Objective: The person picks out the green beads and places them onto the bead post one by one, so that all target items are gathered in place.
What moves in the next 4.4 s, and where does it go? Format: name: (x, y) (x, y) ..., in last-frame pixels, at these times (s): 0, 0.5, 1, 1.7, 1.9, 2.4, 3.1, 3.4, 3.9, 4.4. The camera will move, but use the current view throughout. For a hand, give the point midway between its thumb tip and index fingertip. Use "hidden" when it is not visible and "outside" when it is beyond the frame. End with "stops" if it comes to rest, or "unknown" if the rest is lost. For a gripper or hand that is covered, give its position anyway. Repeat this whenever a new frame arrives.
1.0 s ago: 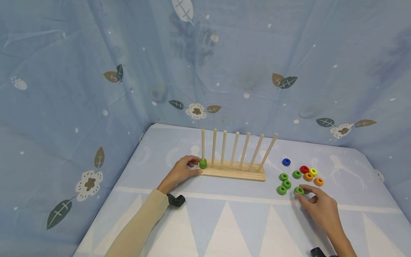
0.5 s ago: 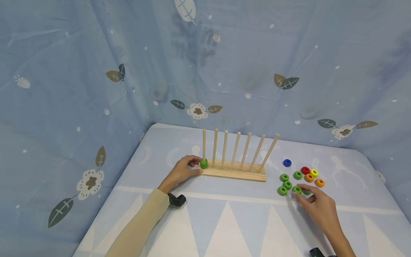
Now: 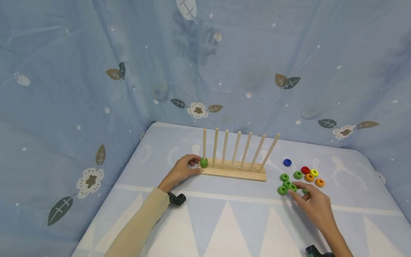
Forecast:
green bead: (292, 188) (283, 187) (273, 185) (265, 183) (262, 181) (255, 178) (247, 175) (242, 174) (235, 174) (228, 172)
right hand: (289, 189) (281, 187) (272, 187) (264, 184) (260, 182) (254, 179) (246, 177) (240, 176) (233, 176) (225, 174)

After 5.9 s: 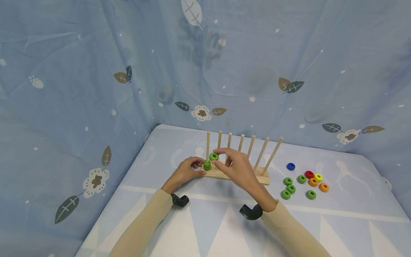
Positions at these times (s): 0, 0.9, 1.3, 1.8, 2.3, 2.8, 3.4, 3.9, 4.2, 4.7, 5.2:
green bead: (214, 157) (209, 138) (210, 132) (207, 139) (207, 161) stops
right hand: (211, 158) (208, 138) (208, 132) (206, 131) (211, 138) (221, 147) (232, 155) (239, 163) (245, 167) (255, 172) (267, 178)

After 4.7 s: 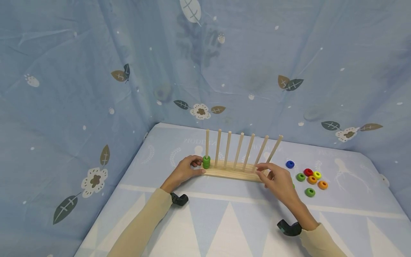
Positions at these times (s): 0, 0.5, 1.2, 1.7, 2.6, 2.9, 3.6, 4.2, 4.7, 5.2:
green bead: (310, 192) (310, 192) (310, 192) (310, 192) (311, 191) (311, 189) (308, 187) (301, 185) (294, 182) (288, 180)
right hand: (255, 171) (267, 176) (291, 183) (304, 189) (310, 192) (310, 190) (306, 188) (299, 186) (291, 183) (284, 181)

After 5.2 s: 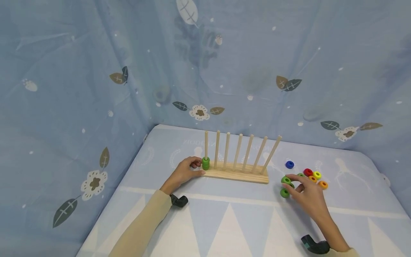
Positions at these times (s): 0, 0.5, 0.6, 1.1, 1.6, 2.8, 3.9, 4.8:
green bead: (286, 181) (274, 179) (270, 178) (260, 176) (254, 176) (241, 174) (228, 169) (214, 160)
right hand: (284, 182) (271, 180) (268, 180) (258, 178) (252, 178) (239, 175) (225, 171) (211, 161)

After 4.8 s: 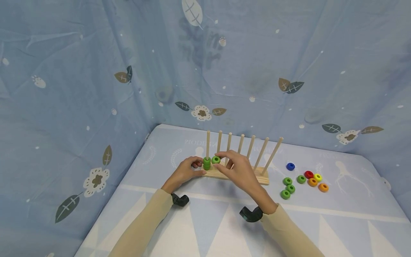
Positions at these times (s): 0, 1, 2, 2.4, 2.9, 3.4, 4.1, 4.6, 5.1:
green bead: (216, 160) (211, 137) (209, 129) (207, 157) stops
right hand: (213, 161) (207, 138) (205, 128) (205, 130) (209, 138) (221, 148) (233, 158) (243, 165) (251, 172)

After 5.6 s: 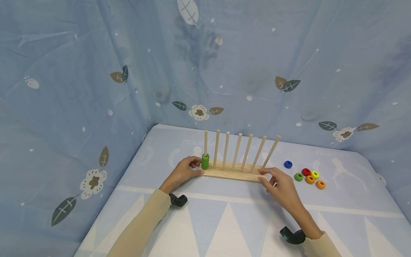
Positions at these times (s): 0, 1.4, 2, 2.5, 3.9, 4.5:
green bead: (283, 192) (283, 192) (284, 191) (285, 192) (280, 185) (274, 181)
right hand: (258, 176) (281, 191) (282, 193) (282, 194) (279, 186) (273, 182)

